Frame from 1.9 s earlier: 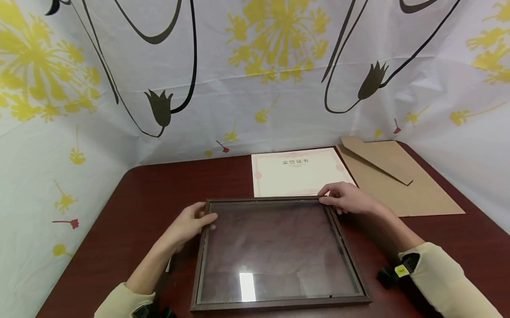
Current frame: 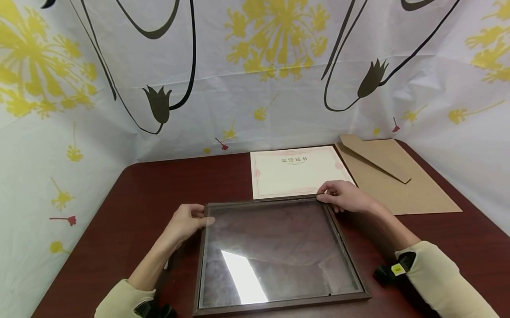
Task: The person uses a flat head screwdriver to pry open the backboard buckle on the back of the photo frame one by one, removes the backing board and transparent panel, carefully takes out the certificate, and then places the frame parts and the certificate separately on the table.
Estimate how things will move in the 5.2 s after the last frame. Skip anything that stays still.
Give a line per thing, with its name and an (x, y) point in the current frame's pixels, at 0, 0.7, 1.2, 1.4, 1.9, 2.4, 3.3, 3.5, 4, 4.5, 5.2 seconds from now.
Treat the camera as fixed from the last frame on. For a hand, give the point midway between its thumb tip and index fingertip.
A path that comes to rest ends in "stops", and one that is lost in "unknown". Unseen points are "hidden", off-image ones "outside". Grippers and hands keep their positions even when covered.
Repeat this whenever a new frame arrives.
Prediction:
transparent plastic panel: (276, 252) (276, 251) (274, 248) (273, 248) (267, 246) (248, 218) (202, 160) (201, 156) (194, 168) (190, 174) (194, 183)
left hand: (215, 216) (217, 214) (220, 212) (220, 216) (213, 214) (194, 194) (151, 151) (146, 148) (142, 151) (147, 158) (160, 168)

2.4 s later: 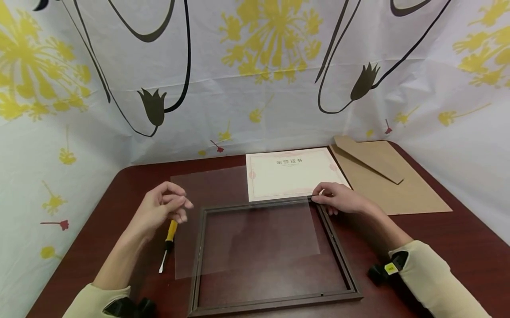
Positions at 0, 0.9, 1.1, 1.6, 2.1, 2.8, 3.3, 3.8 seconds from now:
transparent plastic panel: (243, 219) (197, 162) (196, 158) (189, 170) (185, 177) (189, 185) (194, 186) (194, 186)
left hand: (189, 196) (146, 153) (140, 150) (137, 153) (142, 160) (155, 170) (162, 178) (165, 179)

